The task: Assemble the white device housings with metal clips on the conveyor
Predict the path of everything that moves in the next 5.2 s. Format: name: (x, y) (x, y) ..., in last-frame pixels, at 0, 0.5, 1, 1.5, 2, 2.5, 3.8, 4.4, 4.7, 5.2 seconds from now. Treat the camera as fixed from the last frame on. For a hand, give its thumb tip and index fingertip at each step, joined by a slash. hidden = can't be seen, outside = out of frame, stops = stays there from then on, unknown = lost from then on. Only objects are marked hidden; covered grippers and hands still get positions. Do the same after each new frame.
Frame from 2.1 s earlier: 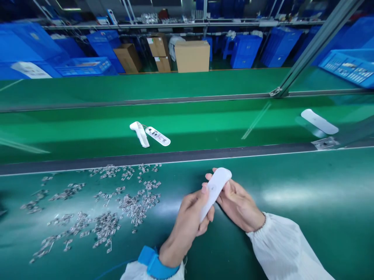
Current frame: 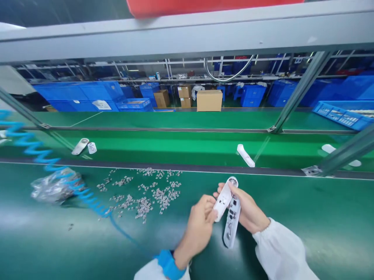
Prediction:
white device housing: (225, 200) (256, 182) (255, 194) (253, 212) (244, 214) (242, 213) (238, 214) (236, 214) (234, 213) (233, 211)
small metal clip: hidden hidden hidden (201, 207) (229, 221) (238, 239) hidden hidden hidden hidden
left hand: (219, 209)/(219, 205) (173, 211)/(179, 212) (171, 176)/(167, 175) (202, 204)/(196, 205) (228, 228)/(233, 225) (234, 236)/(241, 246) (230, 220)/(231, 206) (232, 233)/(228, 206) (232, 235)/(226, 206) (228, 236)/(225, 209)
right hand: (229, 178)/(219, 182) (251, 165)/(256, 173) unknown

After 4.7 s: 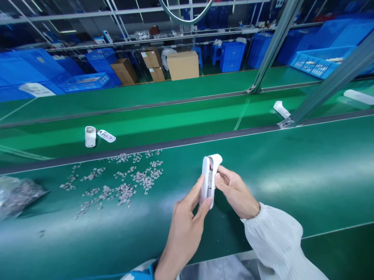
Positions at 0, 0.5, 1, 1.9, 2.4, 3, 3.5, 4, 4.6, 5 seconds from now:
white device housing: (209, 180) (207, 178) (202, 185) (207, 193) (202, 206) (208, 176) (215, 115) (253, 120) stops
white device housing: (91, 136) (91, 136) (91, 136) (91, 136) (91, 136) (91, 136) (91, 136) (149, 123) (204, 182) (214, 196)
left hand: (211, 198)/(205, 174) (208, 200)/(204, 177) (204, 186)/(206, 172) (211, 197)/(210, 191) (205, 187)/(216, 204) (220, 200)/(221, 200) (174, 162)/(175, 158) (152, 127)/(148, 125) (209, 196)/(205, 186) (208, 192)/(205, 185)
right hand: (215, 173)/(205, 164) (214, 175)/(204, 166) (205, 173)/(206, 167) (228, 165)/(212, 166) (218, 176)/(205, 175) (204, 183)/(209, 181) (223, 125)/(221, 118) (223, 134)/(224, 126) (221, 159)/(209, 162) (216, 163)/(212, 173)

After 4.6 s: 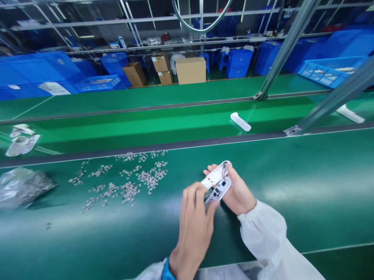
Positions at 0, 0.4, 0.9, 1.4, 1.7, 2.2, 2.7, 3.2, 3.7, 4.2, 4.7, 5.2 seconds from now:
white device housing: (217, 182) (225, 195) (218, 194) (214, 188) (200, 200) (206, 198) (201, 202) (206, 209) (213, 212) (222, 194) (238, 131) (259, 108)
left hand: (213, 200)/(210, 189) (212, 196)/(209, 188) (211, 199)/(210, 183) (213, 200)/(208, 181) (200, 188)/(211, 183) (212, 198)/(213, 191) (210, 200)/(210, 195) (208, 189)/(216, 207) (210, 188)/(218, 208) (223, 204)/(221, 194) (193, 157)/(192, 155) (191, 159)/(192, 158)
right hand: (226, 163)/(214, 165) (221, 166)/(216, 177) (218, 179)/(208, 171) (213, 178)/(207, 171) (211, 177)/(213, 174) (227, 170)/(210, 172) (228, 172)/(211, 171) (215, 183)/(205, 183) (214, 186)/(206, 188) (214, 186)/(207, 183) (236, 138)/(236, 135) (239, 128)/(246, 121)

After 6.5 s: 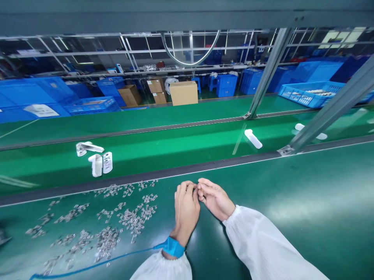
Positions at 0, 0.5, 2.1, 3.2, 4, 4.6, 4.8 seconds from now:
white device housing: (98, 165) (98, 165) hidden (233, 233) (222, 251) (216, 240) (214, 245)
right hand: (203, 185)/(200, 181) (203, 185)/(201, 181) (204, 187)/(201, 182) (230, 199)/(224, 201) (223, 228)/(212, 209) (214, 229)/(209, 209) (212, 224)/(209, 208)

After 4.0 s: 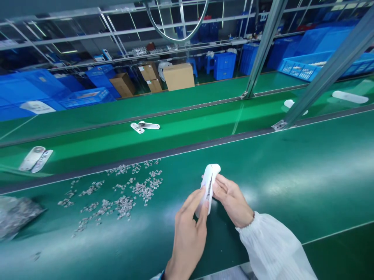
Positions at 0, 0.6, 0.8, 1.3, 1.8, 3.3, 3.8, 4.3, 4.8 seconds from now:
white device housing: (207, 187) (203, 185) (202, 190) (209, 190) (204, 198) (274, 117) stops
white device housing: (148, 125) (148, 125) (148, 125) (148, 125) (148, 125) (148, 125) (143, 111) (215, 182) (232, 202)
left hand: (208, 204)/(208, 188) (209, 204)/(204, 187) (205, 193)/(205, 181) (210, 201)/(213, 199) (200, 190)/(212, 211) (182, 171)/(184, 168) (155, 191)/(158, 190) (154, 168)/(154, 172) (150, 166)/(147, 164)
right hand: (213, 182)/(206, 173) (206, 184)/(203, 172) (205, 182)/(204, 173) (225, 170)/(212, 172) (218, 177)/(204, 176) (198, 117)/(199, 112) (190, 114)/(192, 114) (221, 173)/(220, 175) (233, 191)/(233, 194)

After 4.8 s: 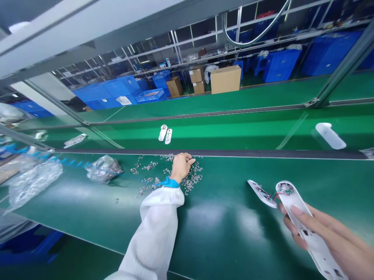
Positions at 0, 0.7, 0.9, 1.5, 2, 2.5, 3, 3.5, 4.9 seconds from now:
white device housing: (307, 229) (297, 195) (297, 200) (293, 205) (314, 229) (276, 210) (270, 204) (266, 196) (267, 210)
small metal clip: (193, 161) (271, 217) (286, 226) (278, 228) hidden hidden hidden hidden hidden
left hand: (195, 158)/(192, 156) (265, 204)/(269, 211) (284, 222)/(294, 233) (276, 228)/(270, 225) (279, 209)/(279, 194) (258, 217)/(262, 202) (261, 221)/(259, 198) (262, 217)/(256, 198) (252, 199)/(271, 220)
right hand: (298, 216)/(296, 219) (290, 172)/(272, 182) (288, 177)/(271, 186) (287, 182)/(268, 190) (306, 186)/(286, 201) (274, 186)/(263, 205) (274, 199)/(258, 192) (268, 194)/(256, 186) (269, 186)/(272, 195)

